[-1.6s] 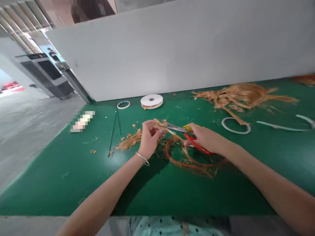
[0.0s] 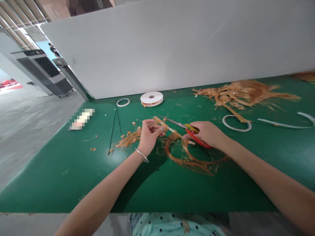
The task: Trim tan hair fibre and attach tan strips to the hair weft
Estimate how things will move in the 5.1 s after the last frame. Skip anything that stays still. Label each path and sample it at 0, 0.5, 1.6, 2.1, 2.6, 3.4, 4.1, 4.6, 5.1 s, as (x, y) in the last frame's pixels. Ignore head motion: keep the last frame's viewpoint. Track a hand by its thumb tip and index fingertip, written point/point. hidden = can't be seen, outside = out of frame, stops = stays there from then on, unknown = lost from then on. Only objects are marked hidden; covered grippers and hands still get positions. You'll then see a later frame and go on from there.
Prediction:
red and yellow scissors: (189, 130) (198, 118) (192, 124) (186, 131) (199, 120) (190, 131) (210, 117) (215, 119) (215, 119)
tan hair strip: (158, 127) (160, 128) (173, 128) (177, 142) (164, 131) (164, 131) (165, 134) (174, 138) (176, 138)
left hand: (166, 127)/(154, 123) (163, 128)/(166, 128) (160, 130)/(164, 123) (181, 141)/(180, 146) (166, 127)/(159, 124) (167, 127)/(155, 123) (167, 130)/(160, 126) (178, 142)/(174, 136) (177, 139)/(174, 148)
right hand: (181, 136)/(197, 134) (187, 125)/(193, 126) (182, 135)/(188, 131) (183, 147)/(184, 141) (190, 132)/(191, 125) (184, 139)/(192, 138) (212, 120)/(218, 123) (179, 140)/(181, 143) (184, 135)/(187, 139)

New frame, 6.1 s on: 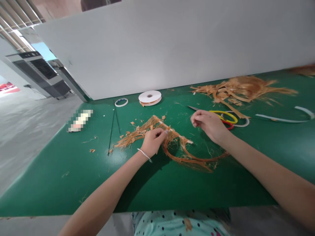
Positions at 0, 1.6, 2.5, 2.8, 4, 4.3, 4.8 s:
red and yellow scissors: (215, 117) (215, 117) (199, 122) (195, 123) (219, 117) (223, 117) (223, 117)
tan hair strip: (166, 134) (166, 133) (165, 126) (165, 126) (173, 136) (175, 138) (176, 140)
left hand: (169, 130)/(165, 140) (170, 136)/(163, 145) (164, 130)/(163, 136) (163, 128)/(163, 134) (172, 137)/(170, 145) (174, 140)/(172, 147) (176, 142)/(171, 149)
right hand: (194, 117)/(195, 121) (227, 103)/(234, 90) unknown

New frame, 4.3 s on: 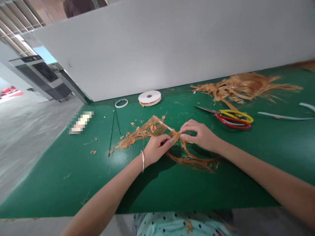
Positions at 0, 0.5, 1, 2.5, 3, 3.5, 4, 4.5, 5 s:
red and yellow scissors: (222, 116) (222, 116) (222, 116) (208, 112) (191, 130) (190, 133) (219, 112) (235, 112) (235, 112)
tan hair strip: (174, 138) (176, 140) (173, 140) (163, 133) (164, 137) (166, 139) (165, 139) (173, 142) (176, 143)
left hand: (174, 140)/(172, 147) (175, 142)/(171, 149) (173, 140)/(170, 148) (165, 131)/(165, 135) (167, 132)/(167, 135) (167, 134)/(168, 136) (168, 133)/(167, 140) (175, 143)/(171, 149) (176, 143)/(170, 151)
right hand: (181, 135)/(181, 137) (182, 136)/(184, 141) (183, 134)/(183, 138) (202, 118)/(210, 110) (186, 140)/(195, 126) (185, 141)/(197, 132) (222, 116)/(226, 110) (184, 132)/(183, 132) (182, 139)/(182, 142)

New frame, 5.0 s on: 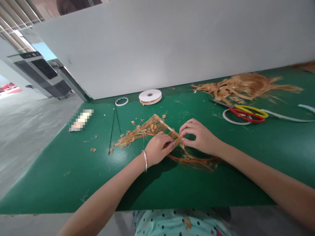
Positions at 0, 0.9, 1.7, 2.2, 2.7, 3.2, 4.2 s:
red and yellow scissors: (237, 111) (237, 111) (237, 108) (236, 108) (209, 115) (191, 128) (206, 116)
tan hair strip: (176, 142) (176, 142) (170, 133) (164, 129) (164, 127) (164, 125) (169, 127)
left hand: (176, 141)/(171, 149) (179, 143)/(172, 151) (169, 132)/(165, 141) (164, 131)/(163, 136) (166, 129)/(163, 135) (165, 128)/(164, 133) (167, 131)/(165, 137)

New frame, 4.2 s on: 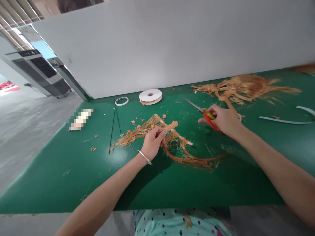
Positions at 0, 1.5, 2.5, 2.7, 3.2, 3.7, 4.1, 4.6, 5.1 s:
red and yellow scissors: (207, 116) (241, 113) stops
tan hair strip: (170, 127) (175, 137) (175, 137) (176, 138) (174, 137) (175, 139) (176, 139) (177, 140) (174, 138)
left hand: (168, 131)/(165, 136) (176, 138)/(174, 141) (175, 136)/(172, 141) (176, 137)/(173, 142) (174, 136)/(171, 142) (176, 137)/(173, 142) (176, 138)/(173, 143) (178, 139)/(172, 145) (175, 138)/(171, 143)
right hand: (198, 120)/(209, 117) (180, 136)/(181, 140) (184, 134)/(185, 138) (180, 137)/(180, 141) (184, 134)/(186, 139) (178, 138)/(180, 143) (182, 133)/(185, 138) (187, 134)/(190, 138) (205, 117)/(207, 119)

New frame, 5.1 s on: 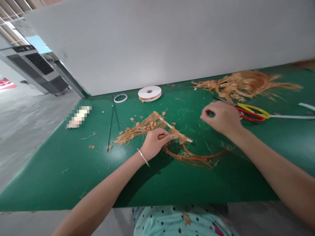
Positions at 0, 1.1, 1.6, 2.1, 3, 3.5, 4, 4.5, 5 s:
red and yellow scissors: (241, 111) (237, 111) (236, 91) (195, 121) (191, 127) (195, 121) (212, 115) (231, 109) (231, 109)
tan hair strip: (173, 136) (169, 130) (167, 129) (166, 126) (166, 127) (166, 126) (168, 129) (176, 135) (172, 132)
left hand: (174, 135)/(170, 141) (169, 131)/(167, 136) (167, 129)/(165, 135) (165, 127)/(163, 132) (166, 126)/(164, 132) (166, 126)/(164, 132) (166, 129)/(166, 135) (174, 135)/(173, 141) (169, 131)/(168, 138)
right hand: (205, 114)/(206, 117) (230, 109)/(235, 110) (235, 102)/(243, 93) (187, 131)/(192, 115) (183, 135)/(192, 127) (188, 127)/(199, 121) unknown

